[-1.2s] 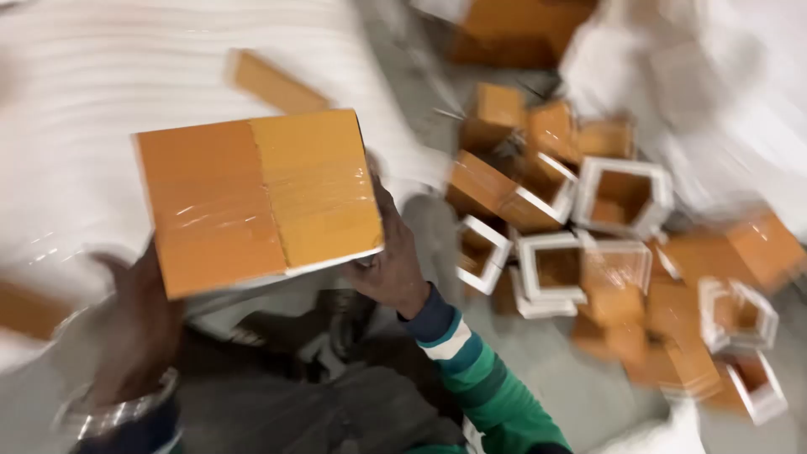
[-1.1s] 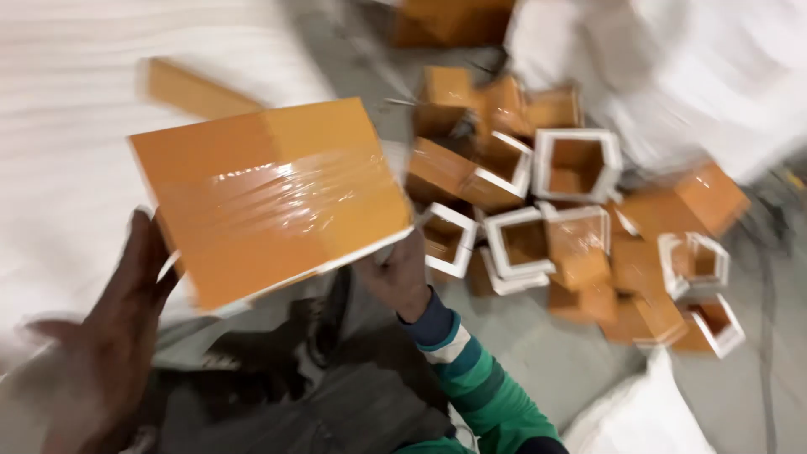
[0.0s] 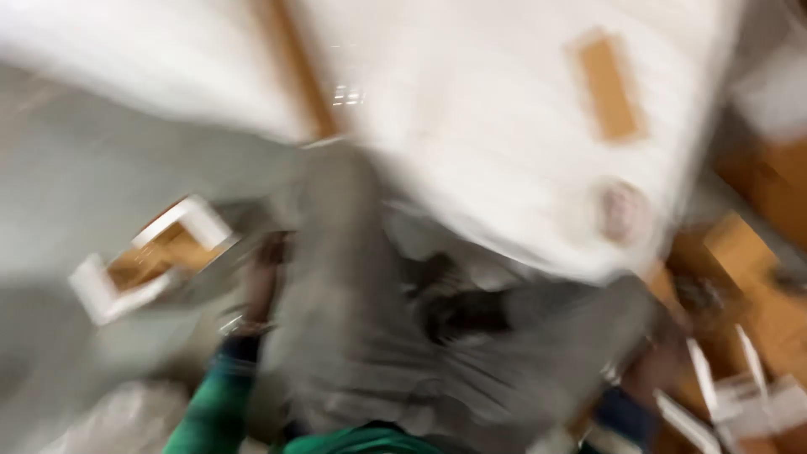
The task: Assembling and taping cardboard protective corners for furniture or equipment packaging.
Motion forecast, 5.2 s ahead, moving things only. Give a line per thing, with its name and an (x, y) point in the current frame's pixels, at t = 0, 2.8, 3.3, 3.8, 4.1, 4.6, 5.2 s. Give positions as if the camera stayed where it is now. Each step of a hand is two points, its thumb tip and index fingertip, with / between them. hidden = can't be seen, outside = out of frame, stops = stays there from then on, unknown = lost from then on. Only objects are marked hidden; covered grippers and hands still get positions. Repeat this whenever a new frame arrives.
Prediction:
tan foam-lined cardboard corner: (184, 236) (184, 236) (199, 220) (241, 140) (426, 226) (439, 227) (462, 225)
left hand: (277, 244)/(285, 237) (224, 242)/(182, 233) (224, 215)/(215, 228) (219, 239)/(186, 204) (381, 299)/(400, 237) (408, 290)/(423, 254) (375, 272)/(389, 245)

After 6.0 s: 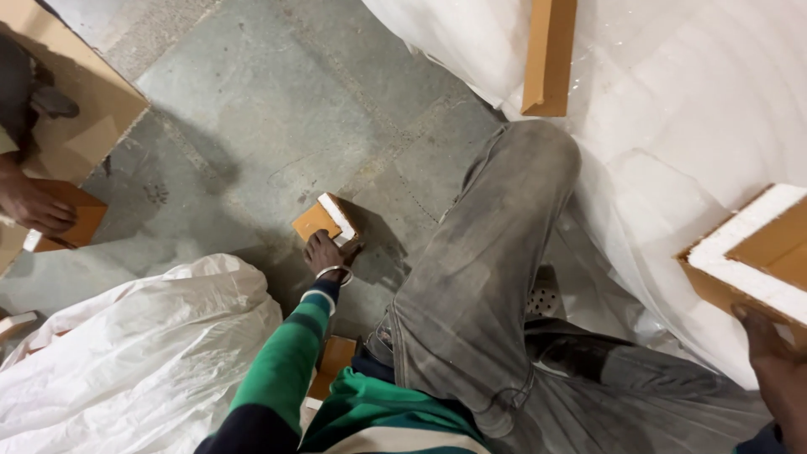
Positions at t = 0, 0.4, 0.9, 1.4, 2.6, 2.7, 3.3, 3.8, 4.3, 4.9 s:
tan foam-lined cardboard corner: (754, 259) (761, 264) (792, 269) outside outside outside outside outside outside outside
orange foam-lined cardboard corner: (325, 223) (335, 223) (339, 221) (384, 99) (693, 224) (710, 179) (767, 188) (776, 189) (774, 188) (782, 197)
left hand: (363, 246)/(325, 233) (335, 255)/(340, 233) (347, 244)/(328, 227) (414, 177)/(403, 154) (650, 303)/(700, 264) (667, 284)/(713, 248) (743, 288)/(790, 246) (747, 292)/(806, 249) (749, 289)/(797, 248) (745, 282)/(799, 252)
right hand: (741, 318)/(742, 320) (749, 324)/(763, 324) (756, 325)/outside (765, 323)/outside (776, 315)/outside (784, 325)/outside (775, 309)/outside (767, 307)/outside (775, 306)/outside (762, 307)/outside

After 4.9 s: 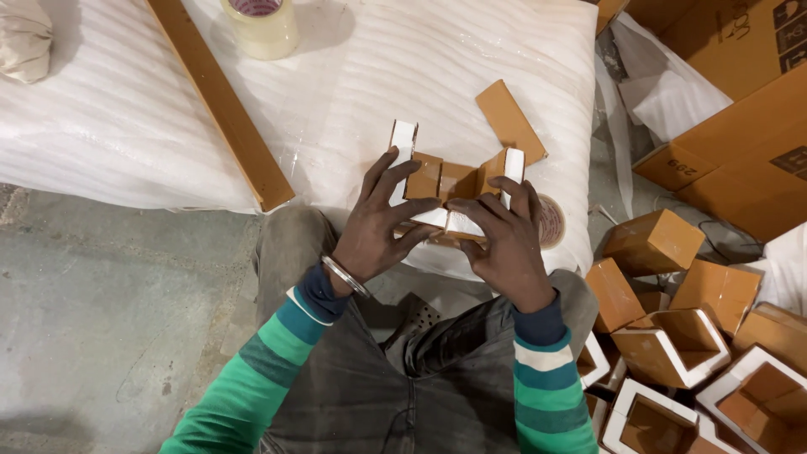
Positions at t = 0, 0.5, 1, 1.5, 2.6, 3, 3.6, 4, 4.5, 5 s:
tan foam-lined cardboard corner: (483, 193) (486, 195) (486, 205) (508, 220) (500, 204) (503, 210) (503, 214) (506, 213) (484, 182) (484, 182)
orange foam-lined cardboard corner: (415, 179) (419, 180) (415, 191) (434, 208) (441, 191) (443, 193) (441, 193) (443, 194) (420, 165) (420, 165)
left hand: (432, 237)/(437, 205) (437, 234)/(438, 205) (422, 255)/(392, 179) (430, 216)/(396, 163) (455, 250)/(433, 162) (455, 251)/(435, 165) (452, 249)/(437, 167) (457, 249)/(438, 166) (317, 298)/(283, 253) outside/(264, 435)
right hand: (460, 243)/(451, 203) (461, 243)/(450, 198) (476, 267)/(509, 203) (513, 209)/(538, 180) (514, 190)/(538, 155) (514, 194)/(533, 161) (511, 196)/(529, 164) (515, 196)/(538, 160) (538, 190)/(557, 157) (403, 299)/(407, 282)

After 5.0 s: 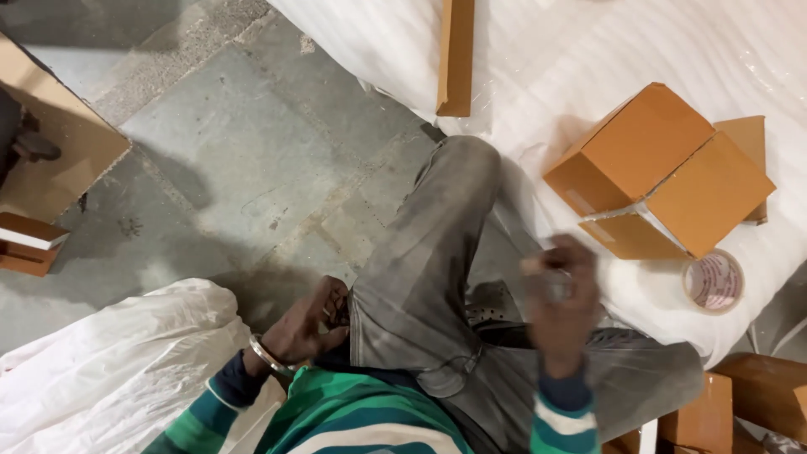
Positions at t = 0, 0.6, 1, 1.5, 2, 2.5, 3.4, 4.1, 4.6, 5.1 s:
tan foam-lined cardboard corner: (687, 202) (687, 202) (687, 202) (687, 202) (687, 202) (687, 202) (705, 298) (747, 310) (800, 313) outside
orange foam-lined cardboard corner: (627, 151) (627, 151) (627, 151) (627, 151) (627, 151) (627, 151) (631, 242) (633, 238) (652, 241) (661, 247)
thin roll of clear tape: (706, 281) (706, 281) (706, 281) (706, 281) (706, 281) (706, 281) (706, 281) (706, 281) (706, 281) (691, 367)
black smartphone: hidden hidden (310, 327) (408, 270) outside outside (804, 103) stops
left hand: (345, 335)/(347, 294) (347, 340)/(340, 265) (322, 358)/(322, 293) (374, 293)/(402, 285) (541, 195)/(567, 225) (539, 148)/(550, 158) (576, 313)/(621, 219) (585, 292)/(612, 228) (622, 319)/(614, 234) (620, 316)/(614, 229)
right hand: (530, 267)/(548, 255) (408, 293)/(422, 246) (414, 293)/(423, 244) (496, 300)/(534, 232) outside outside (588, 330)/(675, 304) (598, 310)/(668, 303) (605, 318)/(677, 309) (646, 372)/(680, 371)

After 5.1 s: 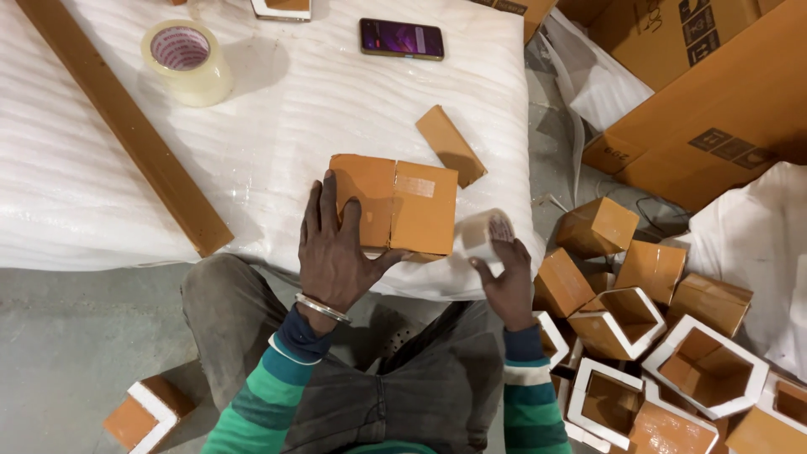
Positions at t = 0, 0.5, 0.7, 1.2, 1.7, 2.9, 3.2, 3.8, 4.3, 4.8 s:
orange foam-lined cardboard corner: (362, 202) (326, 204) (326, 204) (326, 204) (326, 204) (326, 204) (335, 209) (315, 212) (327, 210) (327, 211)
thin roll of clear tape: (485, 235) (431, 238) (408, 235) (400, 259) (383, 241) (469, 203) stops
left hand: (409, 251)/(356, 199) (437, 243)/(417, 188) (406, 224)/(404, 206) (398, 225)/(389, 223) (426, 270)/(412, 212) (297, 174)/(315, 177) (319, 181)/(322, 183) (383, 243)/(334, 160) (368, 259)/(345, 153) (362, 255)/(363, 145)
right hand: (472, 260)/(487, 241) (440, 277)/(450, 227) (416, 275)/(424, 223) (410, 257)/(414, 208) (423, 240)/(419, 241) (460, 176)/(461, 168) (457, 174)/(458, 169) (464, 174)/(465, 170) (459, 176)/(462, 171) (454, 174)/(457, 168)

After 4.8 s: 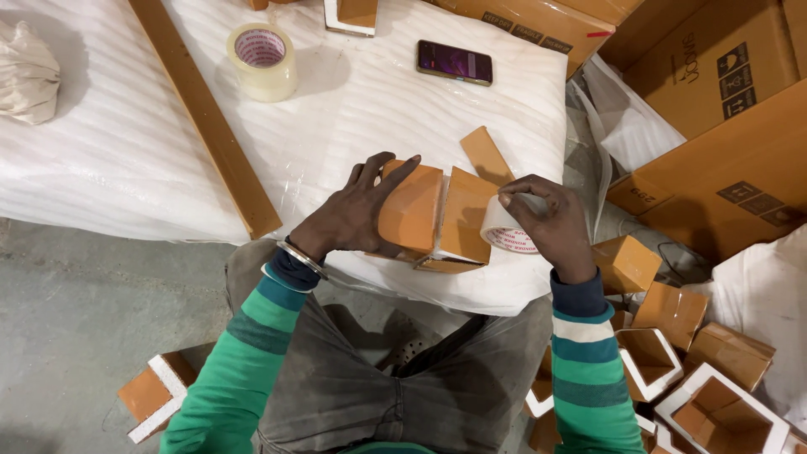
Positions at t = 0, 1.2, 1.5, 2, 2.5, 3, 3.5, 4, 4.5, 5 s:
thin roll of clear tape: (513, 224) (515, 225) (521, 227) (520, 223) (521, 230) (518, 235) (518, 237) (515, 242) (527, 254) (523, 257)
left hand: (399, 263)/(418, 159) (451, 241)/(415, 173) (454, 240)/(426, 166) (453, 239)/(429, 167) (452, 234)/(430, 167) (451, 233)/(425, 169) (467, 269)/(472, 219) (470, 222)/(439, 180) (521, 262)/(516, 223) (519, 251)/(515, 238)
right hand: (501, 199)/(504, 193) (499, 200)/(499, 194) (511, 204)/(508, 197) (501, 223)/(504, 215) (504, 222)/(510, 215) (501, 224)/(504, 225) (496, 224)/(504, 227) (498, 226)/(501, 226) (506, 247)/(504, 215) (515, 257)/(518, 232)

